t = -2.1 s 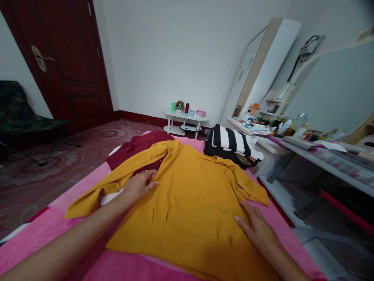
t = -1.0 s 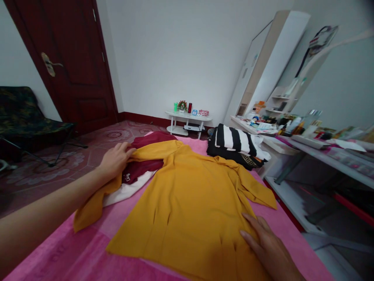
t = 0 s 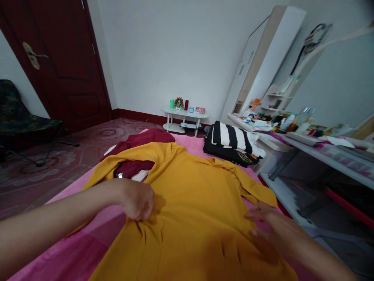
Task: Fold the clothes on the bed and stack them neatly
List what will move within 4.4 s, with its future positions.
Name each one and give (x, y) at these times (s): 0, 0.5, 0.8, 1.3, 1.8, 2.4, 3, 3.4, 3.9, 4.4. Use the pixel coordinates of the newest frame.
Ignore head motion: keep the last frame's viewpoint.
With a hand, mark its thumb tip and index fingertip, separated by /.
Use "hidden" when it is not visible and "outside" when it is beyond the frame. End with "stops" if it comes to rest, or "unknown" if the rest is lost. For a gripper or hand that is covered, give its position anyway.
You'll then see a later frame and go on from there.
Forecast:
mustard yellow long-sleeved top: (196, 212) (199, 201) (199, 201) (191, 198) (191, 197) (191, 202) (202, 213) (201, 208) (199, 206) (198, 203)
left hand: (140, 214)/(149, 222) (192, 177)/(190, 167) (192, 175)/(190, 166) (182, 152)/(179, 144) (180, 147)/(180, 146) (195, 171)/(189, 162) unknown
right hand: (253, 227)/(247, 216) (216, 170)/(214, 165) (216, 160)/(216, 156) (215, 161)/(212, 159) (211, 160)/(208, 159) (203, 160)/(207, 156) (236, 173)/(240, 166) (237, 174)/(240, 171) (228, 163)/(229, 159) (220, 162)/(222, 160)

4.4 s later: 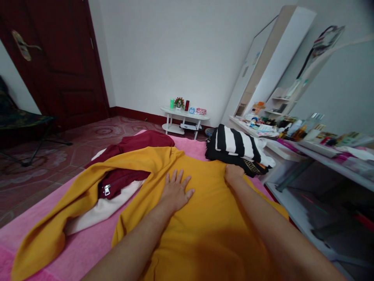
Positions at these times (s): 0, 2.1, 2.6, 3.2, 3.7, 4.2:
mustard yellow long-sleeved top: (199, 217) (203, 261) (200, 226) (181, 235) (181, 237) hidden
right hand: (224, 171)/(227, 169) outside (222, 187)/(224, 180) (196, 189)/(196, 177) (196, 190)/(196, 182) (180, 208)/(180, 218)

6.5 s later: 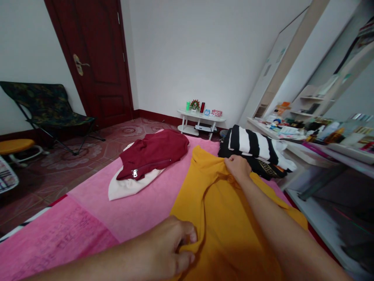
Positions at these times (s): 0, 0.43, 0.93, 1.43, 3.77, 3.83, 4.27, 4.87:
mustard yellow long-sleeved top: (217, 219) (221, 218) (216, 217) (212, 218) (216, 210) (215, 209) stops
left hand: (186, 259)/(189, 255) (207, 228)/(214, 233) (214, 214)/(217, 201) (192, 186)/(193, 180) (204, 163)/(200, 152) (203, 164)/(200, 153) (199, 167)/(204, 158) (202, 168)/(204, 158)
right hand: (227, 160)/(228, 164) (228, 178)/(230, 177) (209, 173)/(208, 173) (208, 177)/(207, 177) (209, 176)/(207, 178) (211, 175)/(208, 175) (215, 166)/(218, 169) (214, 166)/(214, 162)

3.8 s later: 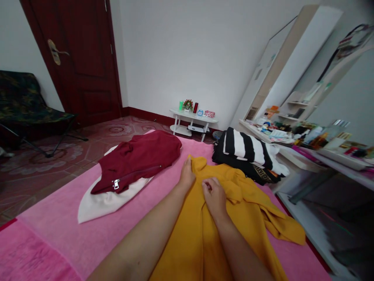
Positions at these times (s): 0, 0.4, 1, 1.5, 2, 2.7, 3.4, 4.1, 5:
mustard yellow long-sleeved top: (210, 223) (210, 220) (209, 220) (209, 244) (213, 264) (215, 256) (215, 236) (217, 235) (219, 248)
left hand: (197, 170)/(194, 158) (192, 173)/(197, 163) (196, 174)/(198, 163) (195, 181)/(200, 170) (192, 232)/(195, 227) (202, 253)/(199, 258) (205, 199)/(206, 187) stops
right hand: (205, 184)/(203, 184) (210, 172)/(212, 175) (209, 173)/(209, 167) (202, 182)/(203, 174) (205, 209)/(203, 194) (212, 207)/(204, 203) (248, 188)/(242, 180) (246, 191)/(246, 181) outside

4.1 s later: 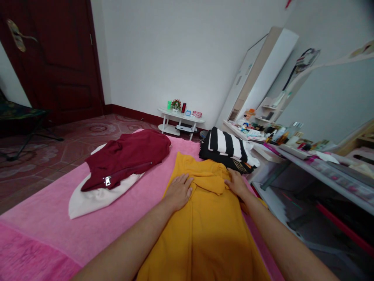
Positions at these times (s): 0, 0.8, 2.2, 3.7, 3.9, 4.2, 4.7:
mustard yellow long-sleeved top: (203, 219) (203, 221) (208, 228) (198, 204) (199, 205) (199, 210) (201, 212)
left hand: (192, 188)/(193, 178) (192, 188)/(193, 178) (188, 178)/(192, 175) (189, 185)/(195, 178) (188, 187)/(191, 176) (188, 188)/(187, 175) (189, 184)/(186, 178)
right hand: (226, 180)/(226, 172) (231, 254)/(231, 249) (227, 190)/(218, 181) (190, 159)/(188, 157) (189, 163)/(188, 157) (196, 186)/(192, 184) (196, 200)/(197, 204)

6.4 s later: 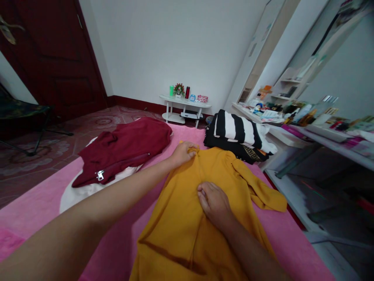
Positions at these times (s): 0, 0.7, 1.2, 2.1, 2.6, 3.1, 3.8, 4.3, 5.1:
mustard yellow long-sleeved top: (202, 209) (205, 252) (206, 260) (206, 254) (205, 261) (206, 259) (203, 229) (199, 209) (197, 203)
left hand: (194, 155)/(198, 149) (131, 260)/(157, 272) outside/(149, 277) outside outside (177, 262)/(177, 247) (184, 205)/(179, 183) (179, 199)/(178, 184) (172, 195)/(174, 178)
right hand: (201, 193)/(200, 194) (215, 246)/(196, 230) outside (205, 226)/(191, 224) (212, 266)/(192, 261) outside (212, 211)/(209, 213) (176, 155)/(185, 148) (182, 146)/(185, 142)

